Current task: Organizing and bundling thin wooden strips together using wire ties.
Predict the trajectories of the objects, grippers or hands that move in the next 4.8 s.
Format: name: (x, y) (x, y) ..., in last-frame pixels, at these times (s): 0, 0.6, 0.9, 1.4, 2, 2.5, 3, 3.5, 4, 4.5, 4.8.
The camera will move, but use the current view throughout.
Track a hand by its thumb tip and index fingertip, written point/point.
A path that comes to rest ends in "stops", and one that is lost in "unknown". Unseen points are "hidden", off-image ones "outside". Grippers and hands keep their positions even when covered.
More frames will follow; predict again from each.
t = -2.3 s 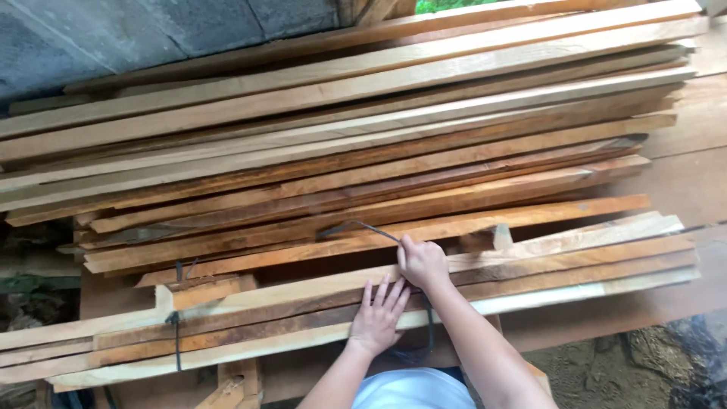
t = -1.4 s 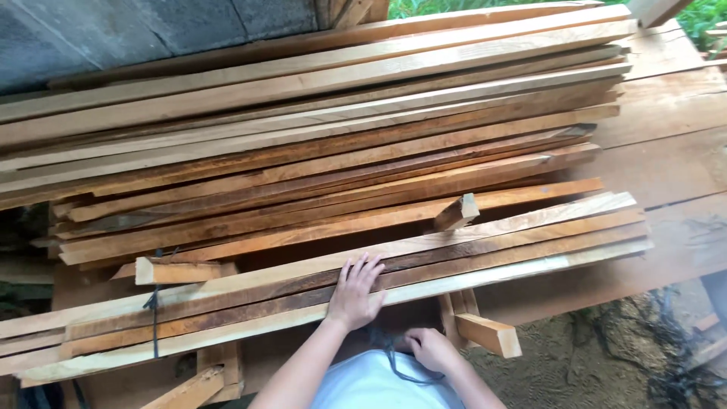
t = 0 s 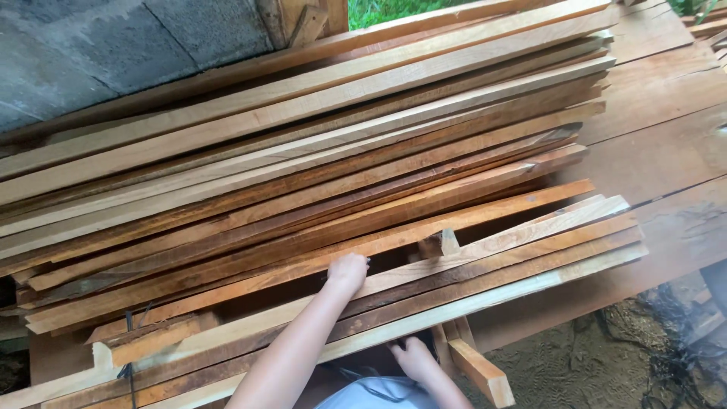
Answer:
black plastic tie strip: (375, 375) (369, 277) (380, 290) (392, 290) (369, 290) (378, 269) (370, 273) (368, 275) (382, 285) (388, 279) (386, 264)
left hand: (366, 268)/(362, 270) (364, 274)/(369, 272) (356, 282)/(365, 265) (367, 272)/(373, 274) (363, 271)/(369, 275) (360, 268)/(364, 270) (370, 281)/(373, 286) (362, 264)/(363, 264) (382, 266)/(386, 266) (374, 264)/(378, 264) (371, 259)/(370, 269)
right hand: (395, 347)/(396, 345) (366, 281)/(363, 279) (368, 274)/(366, 276) (378, 255)/(383, 252) (387, 272)/(391, 265) (375, 268)/(368, 273) (377, 235)/(373, 238) (377, 293)/(370, 292) (392, 315)/(386, 307) (405, 311)/(401, 303) (399, 280)/(390, 277)

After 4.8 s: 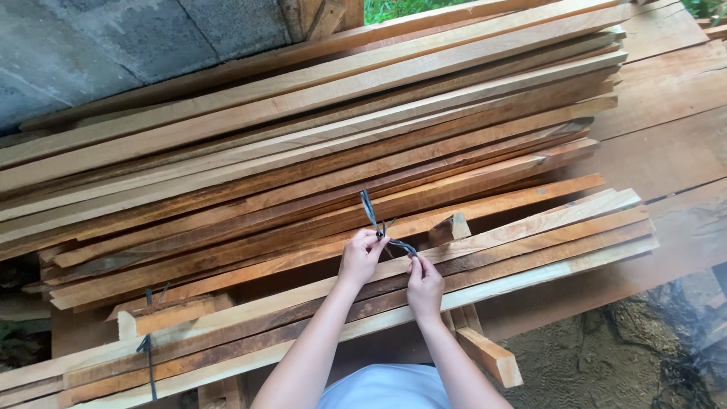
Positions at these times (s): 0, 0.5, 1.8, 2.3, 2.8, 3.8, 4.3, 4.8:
black plastic tie strip: (401, 245) (394, 243) (390, 243) (393, 244) (390, 243) (390, 250) (387, 252) (385, 243)
left hand: (387, 240)/(385, 250) (401, 247)/(403, 251) (383, 236)/(385, 244) (393, 233)/(397, 241) (392, 243)/(391, 243) (392, 241)/(389, 243) (390, 241)/(388, 244) (383, 232)/(387, 240)
right hand: (414, 261)/(405, 258) (398, 260)/(390, 259) (400, 239)/(397, 244) (403, 234)/(396, 241) (393, 254)/(395, 243) (393, 257)/(389, 253) (393, 255)/(394, 249) (390, 245)/(386, 247)

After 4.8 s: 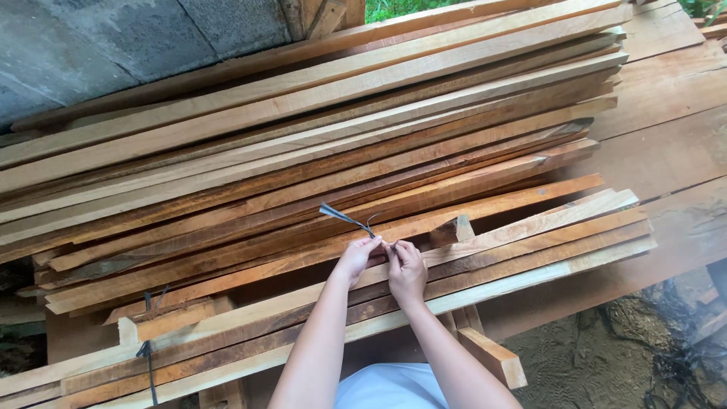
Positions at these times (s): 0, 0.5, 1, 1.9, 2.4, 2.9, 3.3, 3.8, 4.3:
black plastic tie strip: (384, 247) (392, 256) (392, 270) (392, 249) (389, 280) (390, 276) (390, 252) (391, 279) (394, 282)
left hand: (382, 236)/(386, 243) (383, 238)/(391, 250) (384, 246)/(387, 256) (388, 246)/(394, 254) (381, 241)/(390, 250) (389, 257)/(395, 266) (389, 248)/(390, 263) (384, 246)/(386, 261) (389, 245)/(387, 250)
right hand: (389, 249)/(384, 251) (394, 269)/(397, 278) (394, 287)/(396, 290) (394, 255)/(390, 263) (395, 294)/(390, 285) (394, 291)/(391, 281) (391, 261)/(387, 266) (394, 295)/(393, 289) (400, 294)/(398, 285)

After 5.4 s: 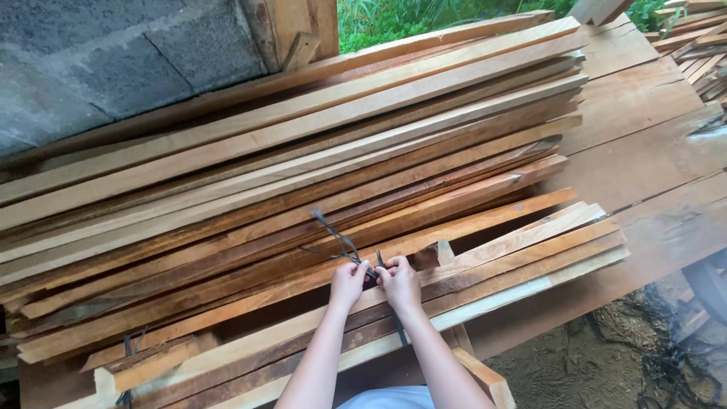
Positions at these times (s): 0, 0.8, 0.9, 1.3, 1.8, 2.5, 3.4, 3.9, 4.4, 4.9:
black plastic tie strip: (373, 274) (383, 270) (386, 269) (388, 272) (384, 269) (384, 277) (385, 276) (385, 291) (386, 285) (386, 295)
left hand: (368, 263)/(370, 274) (378, 277)/(386, 274) (377, 275)/(385, 272) (382, 272)/(383, 267) (379, 275)/(382, 274) (379, 276)/(382, 275) (378, 271)/(379, 272) (371, 267)/(369, 270) (381, 264)/(378, 260) (389, 286)/(386, 283)
right hand: (378, 271)/(383, 269) (382, 267)/(380, 276) (383, 266)/(381, 275) (382, 264)/(383, 270) (388, 273)/(380, 272) (387, 278)/(386, 279) (392, 279)/(397, 284) (395, 302)/(399, 308) (382, 261)/(384, 266) (377, 257)/(379, 268)

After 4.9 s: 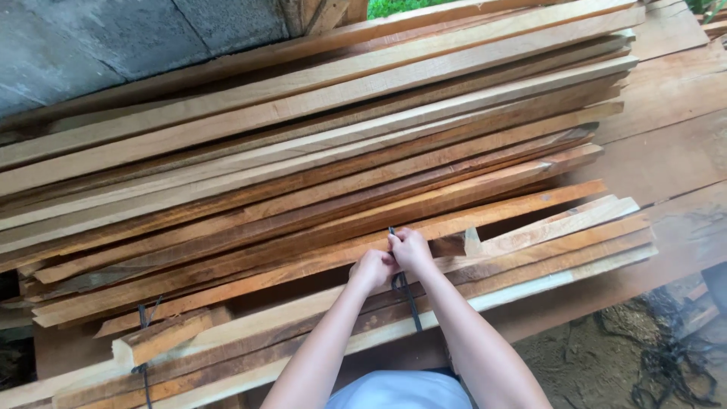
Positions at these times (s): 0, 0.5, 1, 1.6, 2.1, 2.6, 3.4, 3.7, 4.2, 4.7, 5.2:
black plastic tie strip: (400, 278) (404, 279) (403, 269) (403, 269) (403, 269) (411, 274) (423, 298) (418, 292) (441, 310) (429, 316) (460, 325)
bundle of thin wooden strips: (289, 334) (289, 334) (289, 334) (289, 334) (289, 334) (289, 335) (287, 353) (278, 343) (281, 337) (279, 336) (297, 335)
left hand: (402, 269)/(398, 265) (406, 270)/(403, 268) (333, 289)/(330, 280) (318, 308)/(300, 289) (321, 306)/(306, 287) (320, 324)/(303, 293) (290, 353)/(288, 360) (294, 372)/(301, 369) (312, 355)/(305, 350) (329, 356)/(338, 348) (318, 343)/(305, 301)
right hand: (391, 238)/(392, 250) (390, 238)/(389, 250) (363, 254)/(364, 248) (339, 318)/(343, 282) (333, 306)/(349, 281) (333, 318)/(346, 281) (338, 341)/(347, 291) (338, 334)/(344, 297) (348, 344)/(351, 307) (343, 335)/(347, 296) (382, 343)/(375, 287)

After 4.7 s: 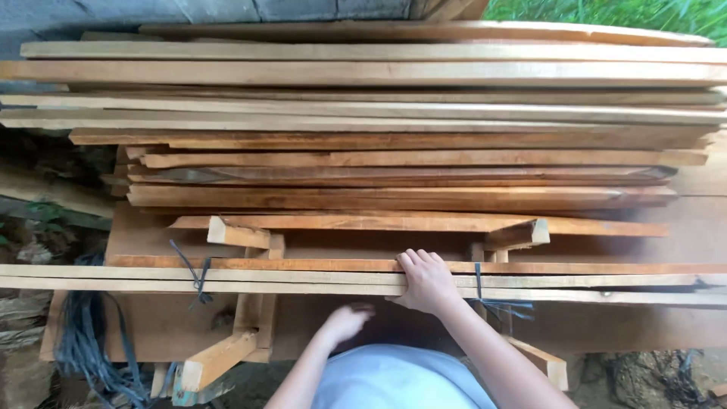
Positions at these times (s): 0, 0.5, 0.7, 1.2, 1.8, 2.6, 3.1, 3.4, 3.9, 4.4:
black plastic tie strip: (482, 298) (510, 314) (510, 308) (499, 324) (481, 299) (443, 300) hidden hidden hidden hidden
bundle of thin wooden strips: (338, 278) (354, 286) (357, 285) (347, 299) (322, 298) (279, 313) (263, 308) (259, 306) (269, 306) (294, 295)
left hand: (363, 320)/(372, 316) (362, 301)/(360, 259) (360, 300)/(358, 261) (357, 315)/(360, 273) (306, 301)/(336, 300) (218, 380)/(225, 365) (139, 322)/(176, 296) (140, 320)/(171, 298) (171, 314)/(192, 296) (226, 362)/(236, 364)
right hand: (390, 298)/(403, 264) (425, 315)/(430, 263) (430, 308)/(434, 266) (428, 324)/(433, 284) (336, 281)/(354, 281) (251, 279)/(265, 277) (154, 278)/(193, 284) (163, 277)/(204, 286) (187, 272)/(193, 266) (330, 284)/(346, 276)

